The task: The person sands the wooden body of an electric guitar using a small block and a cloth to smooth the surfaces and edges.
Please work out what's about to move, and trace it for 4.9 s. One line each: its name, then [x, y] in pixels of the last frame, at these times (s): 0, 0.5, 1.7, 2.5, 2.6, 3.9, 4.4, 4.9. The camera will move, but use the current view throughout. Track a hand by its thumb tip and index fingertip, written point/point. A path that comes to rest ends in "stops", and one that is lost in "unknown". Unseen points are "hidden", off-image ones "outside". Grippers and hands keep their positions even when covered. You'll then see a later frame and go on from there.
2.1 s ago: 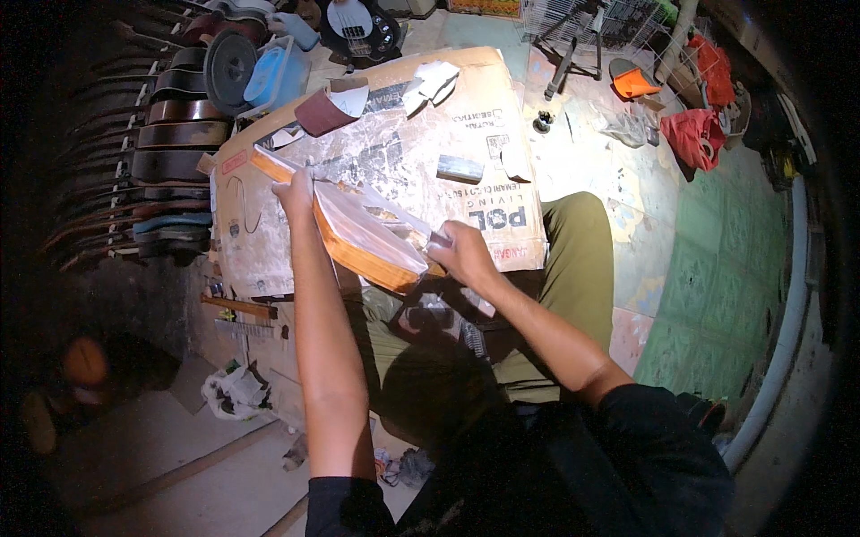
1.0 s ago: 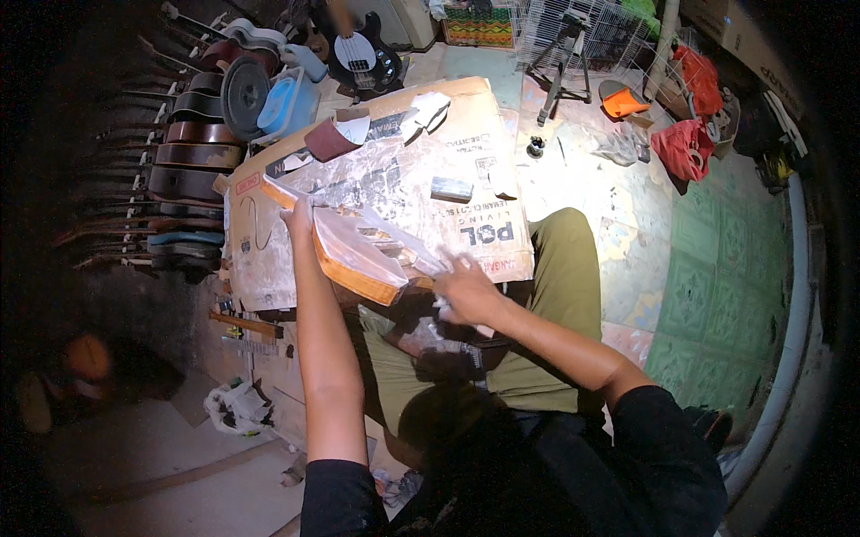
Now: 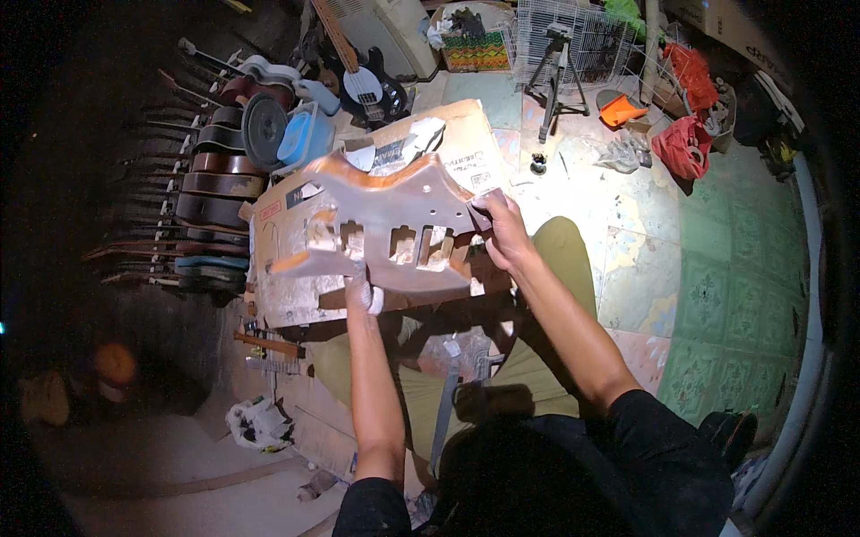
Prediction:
wooden electric guitar body: [386, 235] [416, 239] [408, 232] [402, 232] stops
small folded maroon sandpaper: [481, 215] [485, 189] [488, 213] [481, 213] [481, 212] [496, 210] [493, 211] [484, 215]
left hand: [355, 259]/[361, 247] [401, 269]/[421, 261] [423, 221]/[388, 195] [427, 215]/[390, 190] stops
right hand: [478, 197]/[477, 200] [472, 184]/[472, 183] [479, 210]/[481, 212] [472, 209]/[475, 212] [471, 210]/[475, 212] [483, 206]/[486, 209] [481, 209]/[483, 210] [473, 209]/[479, 210]

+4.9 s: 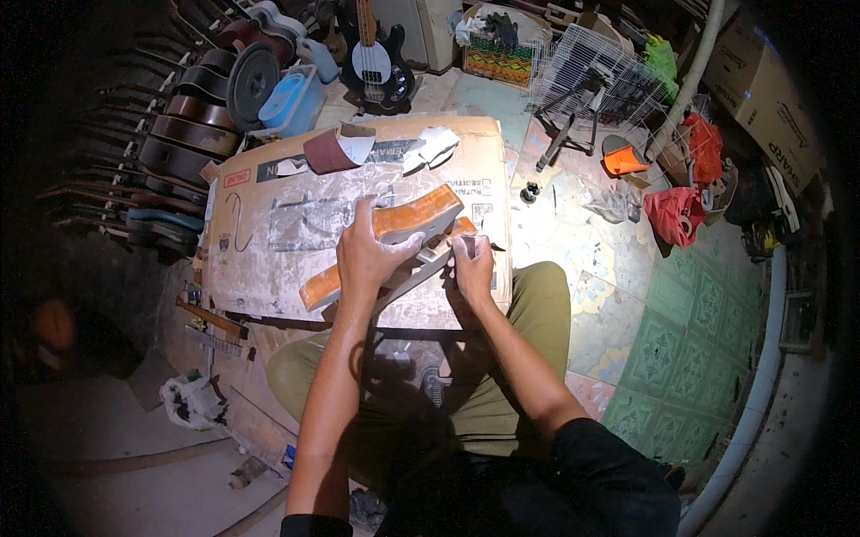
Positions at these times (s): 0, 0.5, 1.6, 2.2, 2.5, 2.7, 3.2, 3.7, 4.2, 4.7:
small folded maroon sandpaper: [470, 244] [474, 236] [472, 230] [467, 231] [480, 228] [478, 228] [484, 228] [482, 230] [500, 232] [484, 234]
right hand: [461, 236]/[466, 238] [464, 232]/[471, 237] [458, 230]/[459, 228] [459, 227]/[458, 228] [460, 227]/[460, 229] [463, 228]/[462, 230] [465, 228]/[465, 230] [472, 228]/[472, 233] [487, 228]/[486, 231] [474, 231]/[474, 232]

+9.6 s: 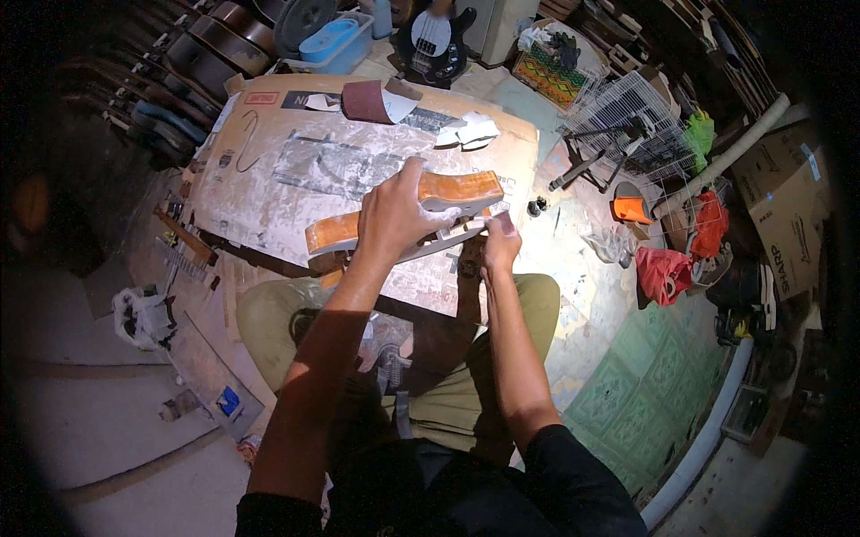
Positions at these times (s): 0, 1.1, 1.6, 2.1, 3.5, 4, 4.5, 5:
small folded maroon sandpaper: [503, 223] [499, 223] [500, 225] [492, 225] [507, 225] [496, 228] [476, 232] [466, 262]
right hand: [488, 219]/[487, 216] [487, 220]/[485, 217] [484, 221]/[483, 217] [486, 221]/[485, 218] [490, 221]/[487, 218] [484, 223]/[483, 221] [471, 227]/[472, 228] [464, 269]/[474, 262]

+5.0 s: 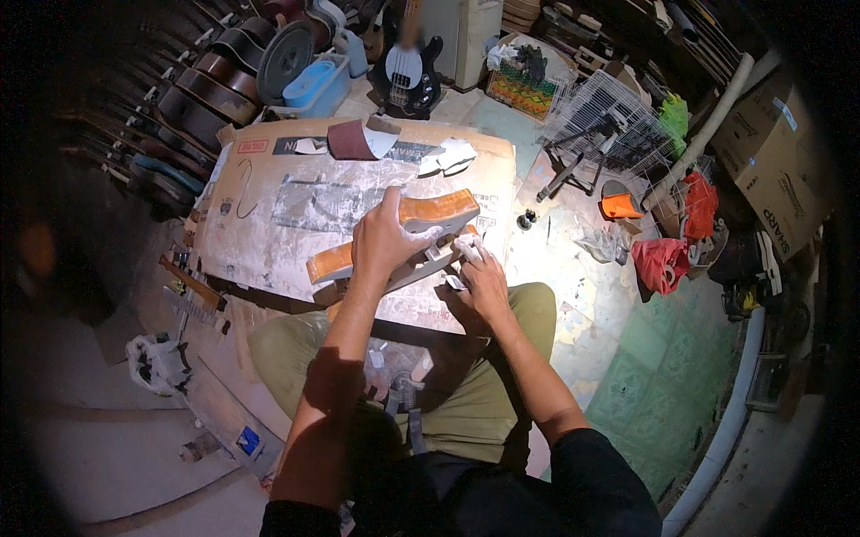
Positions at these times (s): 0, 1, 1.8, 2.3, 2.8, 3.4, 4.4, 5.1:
wooden electric guitar body: [396, 243] [409, 223] [385, 220] [378, 244] [368, 240] [365, 244] [379, 252] [383, 246]
small folded maroon sandpaper: [458, 281] [479, 260] [440, 325] [460, 315] [419, 300] [417, 284] [460, 253] [450, 319]
large dusty cardboard box: [357, 213] [387, 209] [365, 228] [358, 233] [353, 225] stops
left hand: [429, 236]/[398, 198] [429, 212]/[407, 173] [391, 180]/[359, 161] [386, 210]/[354, 187] [380, 217]/[350, 183] [379, 231]/[349, 197] [396, 249]/[366, 216] [402, 252]/[373, 222]
right hand: [457, 288]/[465, 279] [468, 267]/[473, 265] [443, 332]/[453, 329] [456, 322]/[468, 314] [417, 305]/[426, 299] [409, 291]/[411, 285] [450, 249]/[451, 248] [435, 322]/[435, 312]

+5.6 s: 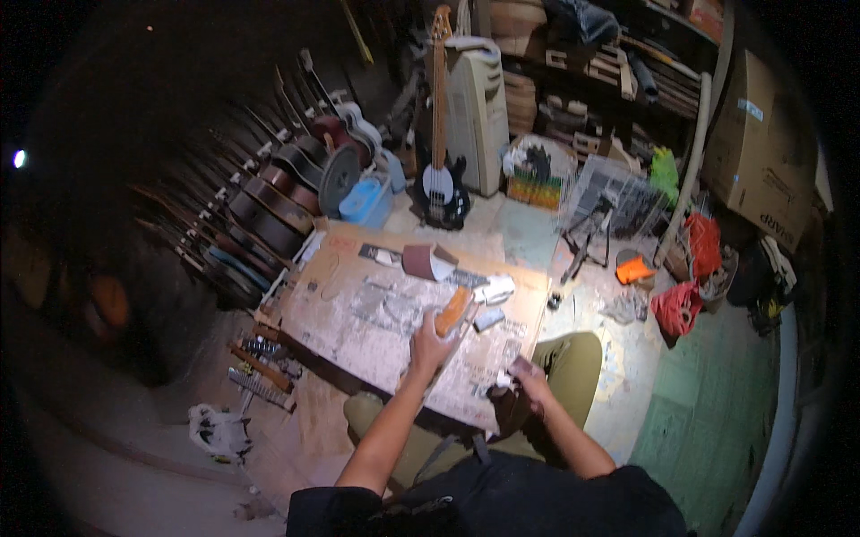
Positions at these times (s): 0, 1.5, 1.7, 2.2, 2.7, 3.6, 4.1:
small folded maroon sandpaper: [520, 367] [471, 330] [476, 324] [482, 314] [477, 315] [493, 307] [478, 315]
right hand: [510, 368]/[508, 360] [466, 323]/[472, 324] [469, 322]/[475, 322] [470, 315]/[476, 317] [470, 317]/[477, 317] [483, 304]/[488, 306] [468, 314]/[473, 322]

